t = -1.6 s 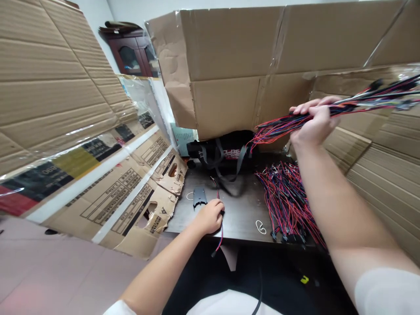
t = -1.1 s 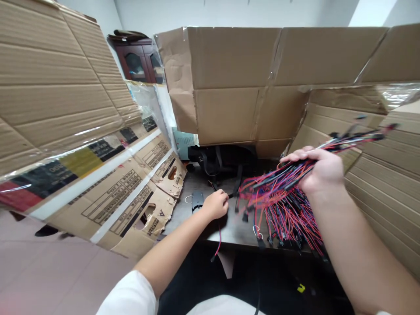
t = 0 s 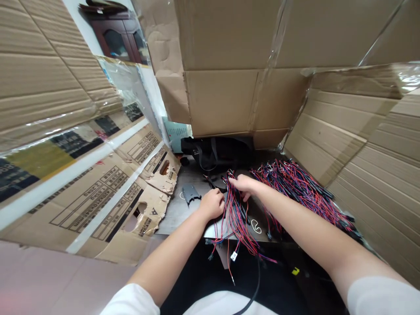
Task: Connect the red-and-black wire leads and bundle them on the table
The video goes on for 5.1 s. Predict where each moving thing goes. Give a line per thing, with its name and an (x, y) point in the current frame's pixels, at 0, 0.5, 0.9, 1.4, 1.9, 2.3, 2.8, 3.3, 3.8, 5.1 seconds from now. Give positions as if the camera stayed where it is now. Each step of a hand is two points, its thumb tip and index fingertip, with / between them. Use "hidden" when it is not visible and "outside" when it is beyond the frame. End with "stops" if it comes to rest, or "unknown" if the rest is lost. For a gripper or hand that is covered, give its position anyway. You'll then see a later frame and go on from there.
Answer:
single red-and-black wire harness: (215, 220) (215, 220) (217, 218) (214, 212) (215, 212) (214, 201) (214, 199) (220, 170) (221, 155) (208, 158)
left hand: (223, 200)/(224, 202) (228, 203)/(225, 204) (222, 199)/(222, 202) (216, 191)/(219, 195) (221, 196)/(223, 200) (225, 173)/(227, 173) (228, 174)/(227, 171) (218, 143)/(216, 139) (217, 117)/(210, 113) (202, 126)/(196, 123)
right hand: (227, 181)/(234, 184) (232, 174)/(233, 178) (231, 183)/(234, 182) (241, 181)/(244, 176) (240, 179)/(240, 181) (238, 181)/(240, 182) (239, 181)/(242, 182) (239, 180)/(242, 182) (239, 178)/(240, 182) (227, 180)/(230, 164)

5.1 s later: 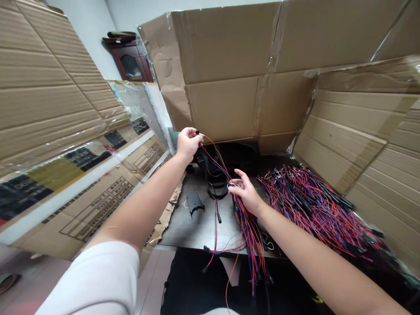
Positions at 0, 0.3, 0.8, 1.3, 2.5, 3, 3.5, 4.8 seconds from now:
bundle of red-and-black wire leads: (248, 226) (250, 229) (247, 228) (247, 226) (245, 228) (249, 226) (252, 230) (255, 214)
single red-and-black wire harness: (210, 166) (209, 167) (215, 174) (211, 182) (212, 193) (214, 195) (214, 197) (212, 194)
left hand: (203, 135)/(196, 132) (198, 127)/(198, 133) (199, 138)/(201, 142) (199, 157)/(200, 154) (213, 182)/(204, 170) (215, 187)/(211, 176) (215, 185)/(212, 175) (202, 169)/(200, 172)
right hand: (229, 188)/(233, 172) (228, 190)/(229, 178) (225, 188)/(225, 185) (229, 184)/(228, 189) (224, 205)/(224, 199) (233, 202)/(228, 192) (229, 209)/(230, 188) (257, 175)/(255, 170)

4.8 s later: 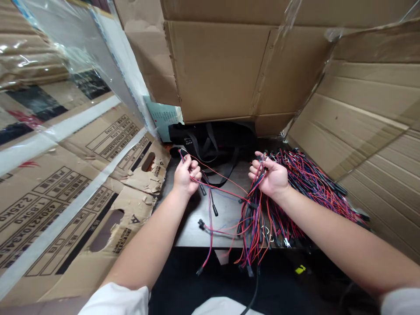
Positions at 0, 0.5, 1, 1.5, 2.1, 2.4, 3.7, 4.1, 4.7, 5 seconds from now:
bundle of red-and-black wire leads: (256, 208) (261, 217) (265, 233) (266, 246) stops
single red-and-black wire harness: (203, 185) (197, 184) (199, 185) (192, 191) (203, 185) (205, 187) (209, 189) stops
left hand: (190, 155)/(189, 159) (174, 121)/(180, 120) (184, 130)/(187, 133) (169, 136)/(173, 136) (186, 136)/(183, 139) (199, 148)/(193, 147) (211, 168)/(209, 170) (214, 171)/(209, 168) (215, 176)/(204, 164) (213, 178)/(203, 165)
right hand: (259, 163)/(256, 156) (239, 170)/(245, 165) (225, 187)/(225, 177) (214, 221)/(219, 223) (236, 188)/(233, 183) (235, 193)/(232, 187) (240, 192)/(235, 188) (242, 190)/(239, 184) stops

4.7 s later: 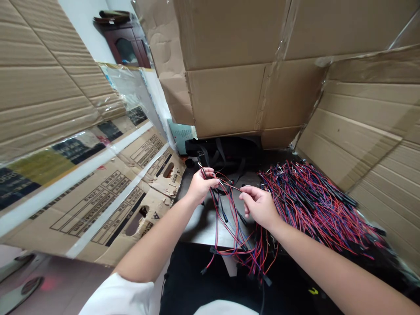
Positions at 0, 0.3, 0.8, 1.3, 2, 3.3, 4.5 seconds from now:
single red-and-black wire harness: (217, 192) (217, 192) (218, 197) (221, 200) (229, 201) (224, 206) (226, 201)
left hand: (221, 181)/(212, 171) (219, 182)/(212, 172) (225, 183)/(221, 184) (231, 188)/(225, 188) (242, 195)/(235, 194) (232, 185)/(229, 187) (241, 173)/(237, 178)
right hand: (240, 194)/(240, 191) (242, 193)/(242, 190) (239, 198)/(239, 195) (236, 202)/(233, 199) (234, 176)/(233, 172) (250, 162)/(252, 166) (248, 161)/(254, 163)

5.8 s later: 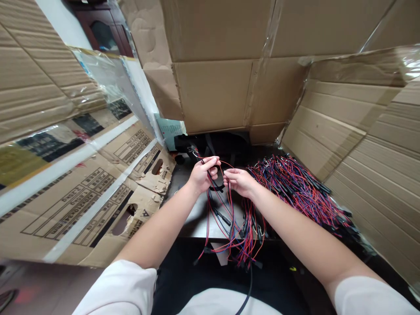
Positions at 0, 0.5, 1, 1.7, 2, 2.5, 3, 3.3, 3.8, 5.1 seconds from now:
bundle of red-and-black wire leads: (249, 222) (249, 222) (251, 218) (263, 204) (264, 201) (267, 200) (257, 196) (253, 202) (250, 220) (240, 221)
single red-and-black wire harness: (213, 188) (207, 189) (211, 198) (216, 196) (216, 195) (206, 182) (207, 188) (207, 190) (206, 188) (201, 189)
left hand: (219, 160)/(219, 159) (208, 158)/(207, 158) (216, 162)/(214, 163) (230, 162)/(228, 164) (227, 167)/(228, 167) (213, 138)/(212, 139) (213, 150)/(212, 152) (212, 152)/(211, 155) (207, 153)/(207, 155) (201, 156)/(199, 158)
right hand: (223, 173)/(227, 172) (232, 174)/(230, 173) (251, 168)/(253, 157) (279, 149)/(290, 138) (278, 153)/(289, 142) (284, 150)/(296, 140) (267, 145)/(272, 146) (246, 163)/(246, 159) (240, 194)/(232, 193) (226, 209)/(223, 197)

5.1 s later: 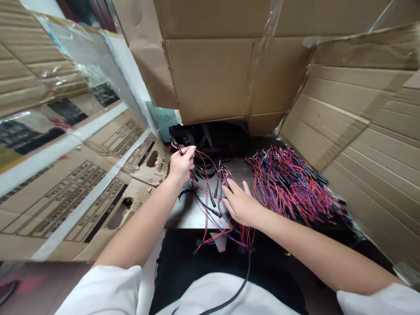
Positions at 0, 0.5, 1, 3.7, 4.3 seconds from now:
bundle of red-and-black wire leads: (238, 212) (238, 211) (240, 212) (248, 223) (248, 223)
single red-and-black wire harness: (198, 181) (195, 182) (190, 173) (201, 170) (200, 164)
left hand: (197, 147)/(196, 149) (193, 146)/(191, 149) (175, 137)/(176, 138) (215, 123)/(213, 125) (213, 114)/(213, 120)
right hand: (224, 201)/(221, 188) (217, 202)/(220, 199) (234, 198)/(225, 193) unknown

